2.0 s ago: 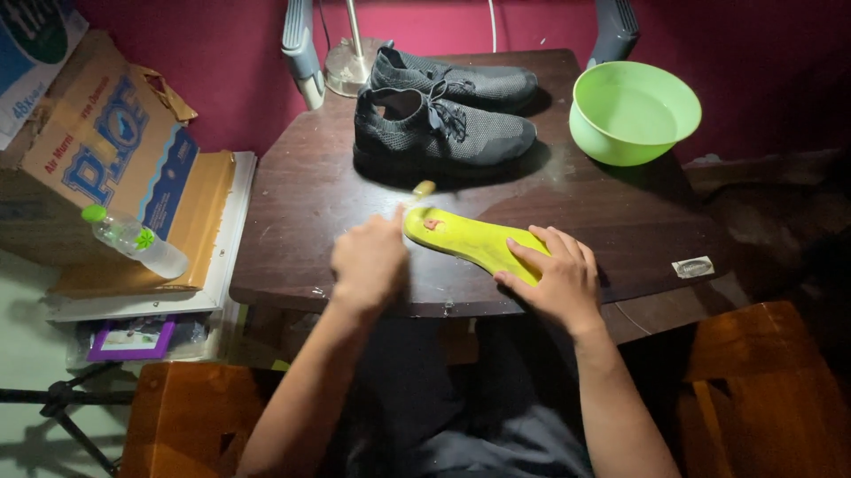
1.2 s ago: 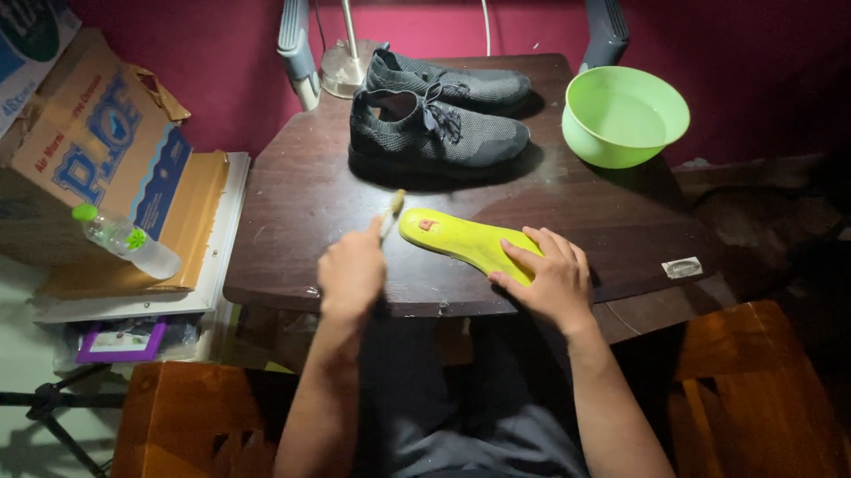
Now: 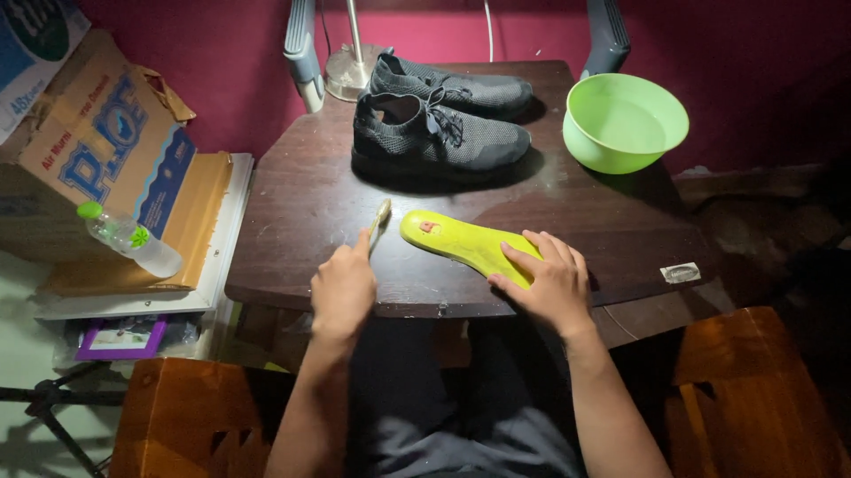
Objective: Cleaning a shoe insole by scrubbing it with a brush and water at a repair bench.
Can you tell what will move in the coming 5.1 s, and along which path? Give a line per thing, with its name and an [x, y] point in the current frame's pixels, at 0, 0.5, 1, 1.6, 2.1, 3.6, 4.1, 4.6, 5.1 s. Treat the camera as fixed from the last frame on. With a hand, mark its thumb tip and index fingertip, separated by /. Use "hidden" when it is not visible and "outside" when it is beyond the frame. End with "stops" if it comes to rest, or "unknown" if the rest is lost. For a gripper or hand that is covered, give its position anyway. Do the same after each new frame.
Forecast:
small yellowish scrubbing brush: [376, 226] [409, 233] [436, 262] [366, 235] [396, 220] [473, 254] [458, 250] [411, 260] [406, 245]
left hand: [355, 263]/[365, 234] [387, 281]/[398, 247] [407, 299]/[426, 267] [344, 276]/[358, 243] [372, 270]/[388, 237] [444, 290]/[464, 262] [426, 278]/[446, 256] [379, 305]/[398, 270] [375, 283]/[393, 253]

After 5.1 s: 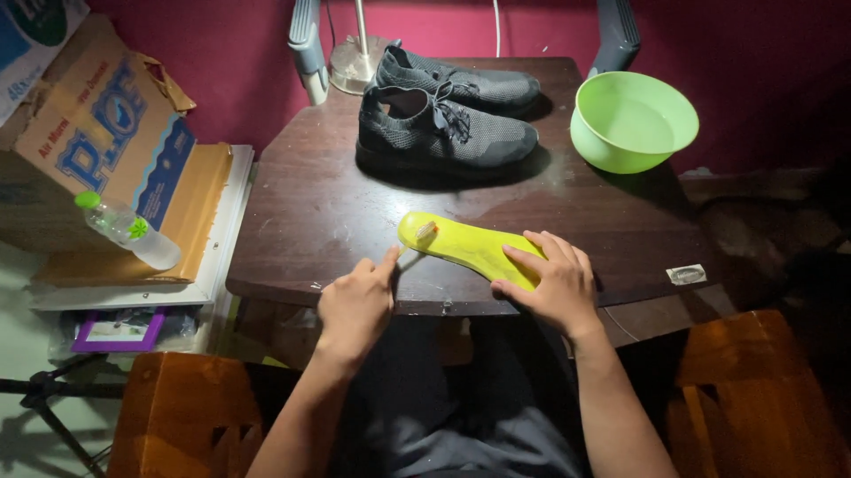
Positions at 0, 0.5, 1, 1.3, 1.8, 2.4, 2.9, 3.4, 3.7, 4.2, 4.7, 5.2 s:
yellow and black shoe insole: [484, 248] [484, 248] [485, 249] [493, 250] [497, 261] [498, 274] [498, 279] stops
small yellowish scrubbing brush: [411, 243] [373, 227] [378, 231] [460, 279] [440, 242] [447, 251] [444, 263] [443, 260] [411, 222] [444, 225] [429, 212] [437, 221]
left hand: [379, 281]/[398, 251] [350, 267]/[363, 237] [354, 271]/[366, 239] [420, 324]/[440, 285] [407, 271]/[429, 244] [403, 286]/[431, 255] [398, 286]/[429, 260] [397, 287]/[427, 262] [378, 256]/[407, 225] [400, 259]/[430, 228] [399, 243]/[417, 218] [396, 251]/[421, 228]
right hand: [499, 286]/[506, 253] [499, 285]/[506, 252] [499, 285]/[506, 252] [490, 288]/[510, 249] [498, 290]/[512, 258] [495, 310]/[491, 260] [499, 317]/[491, 267] stops

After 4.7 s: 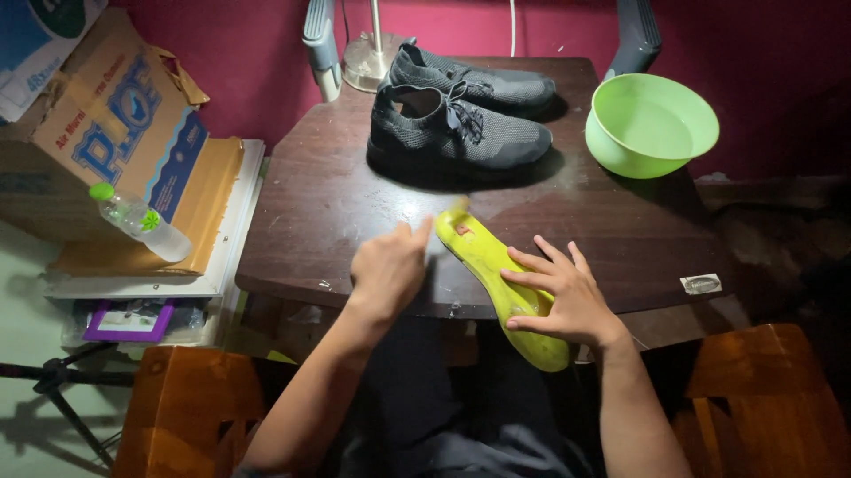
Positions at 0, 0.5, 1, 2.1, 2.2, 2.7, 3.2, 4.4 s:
yellow and black shoe insole: [505, 285] [505, 285] [506, 286] [510, 227] [488, 255] [480, 257] stops
small yellowish scrubbing brush: [443, 214] [451, 224] [427, 211] [431, 233] [445, 252] [480, 279] [398, 238] [378, 224]
left hand: [412, 245]/[431, 220] [408, 253]/[435, 230] [400, 234]/[418, 215] [395, 282]/[406, 245] [413, 297]/[421, 256] [439, 316]/[461, 280] [372, 289]/[387, 249] [358, 252]/[368, 235]
right hand: [507, 328]/[502, 275] [506, 327]/[503, 276] [507, 328]/[503, 277] [530, 250]/[506, 246] [486, 299]/[483, 268] [517, 297]/[522, 263] [515, 296]/[520, 265] [532, 269]/[524, 259]

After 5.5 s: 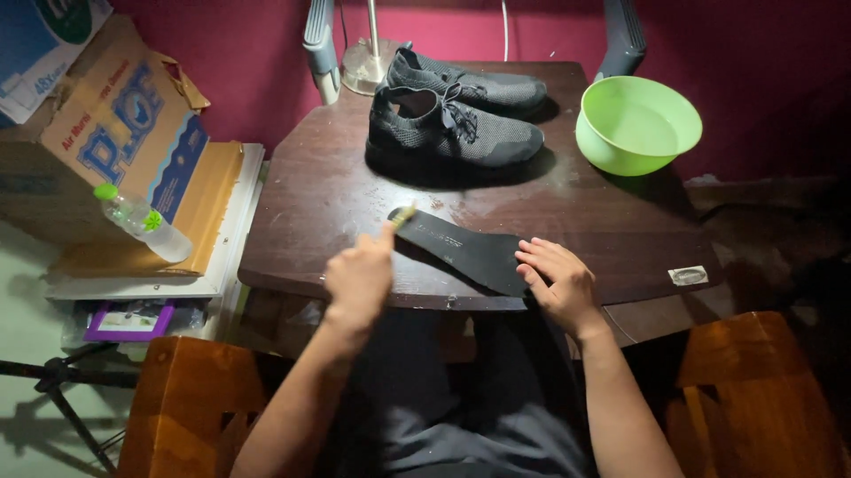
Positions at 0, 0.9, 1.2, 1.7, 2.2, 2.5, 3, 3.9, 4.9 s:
small yellowish scrubbing brush: [398, 222] [450, 249] [443, 250] [489, 274] [424, 241] [450, 267] [474, 295] [346, 225] [439, 251]
left hand: [382, 243]/[389, 231] [420, 280]/[439, 255] [413, 285]/[432, 255] [452, 309]/[476, 276] [400, 267]/[415, 248] [421, 298]/[435, 279] [436, 326]/[456, 297] [333, 257]/[338, 235] [416, 280]/[429, 253]

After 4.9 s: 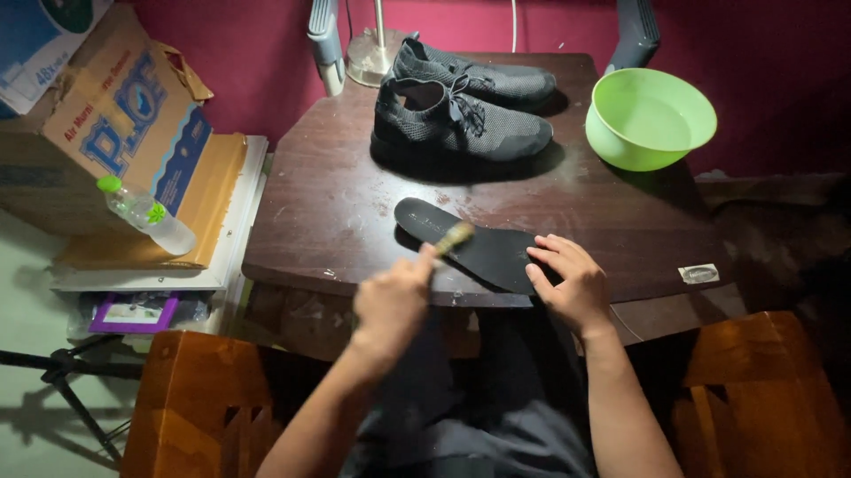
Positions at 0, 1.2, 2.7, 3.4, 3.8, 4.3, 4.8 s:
small yellowish scrubbing brush: [444, 246] [458, 248] [383, 214] [372, 228] [482, 289] [400, 234] [353, 219]
left hand: [421, 275]/[434, 248] [427, 276]/[447, 253] [375, 232]/[372, 228] [358, 252]/[366, 235] [437, 325]/[462, 296] [376, 265]/[386, 249] [339, 241]/[347, 231]

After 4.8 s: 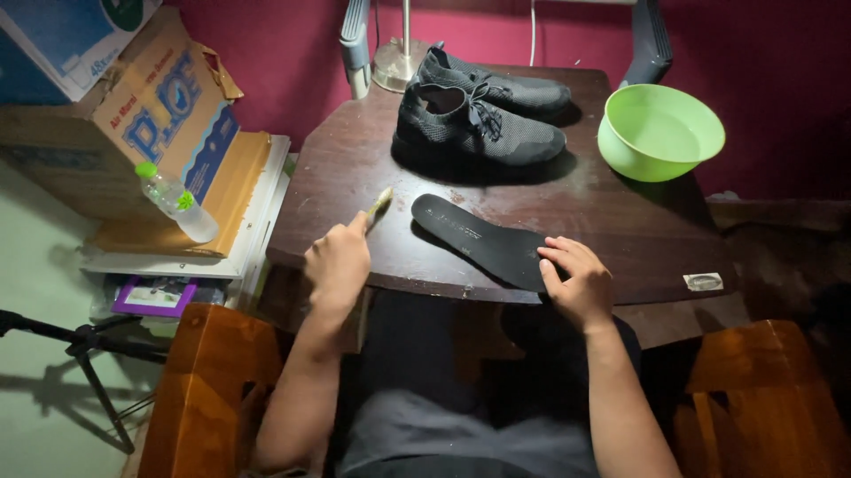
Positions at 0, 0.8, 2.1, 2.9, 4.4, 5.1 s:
small yellowish scrubbing brush: [374, 211] [431, 232] [409, 219] [478, 273] [467, 257] [448, 231]
left hand: [360, 231]/[368, 223] [405, 264]/[414, 255] [385, 250]/[394, 238] [442, 302]/[463, 280] [436, 281]/[452, 269] [426, 251]/[438, 235]

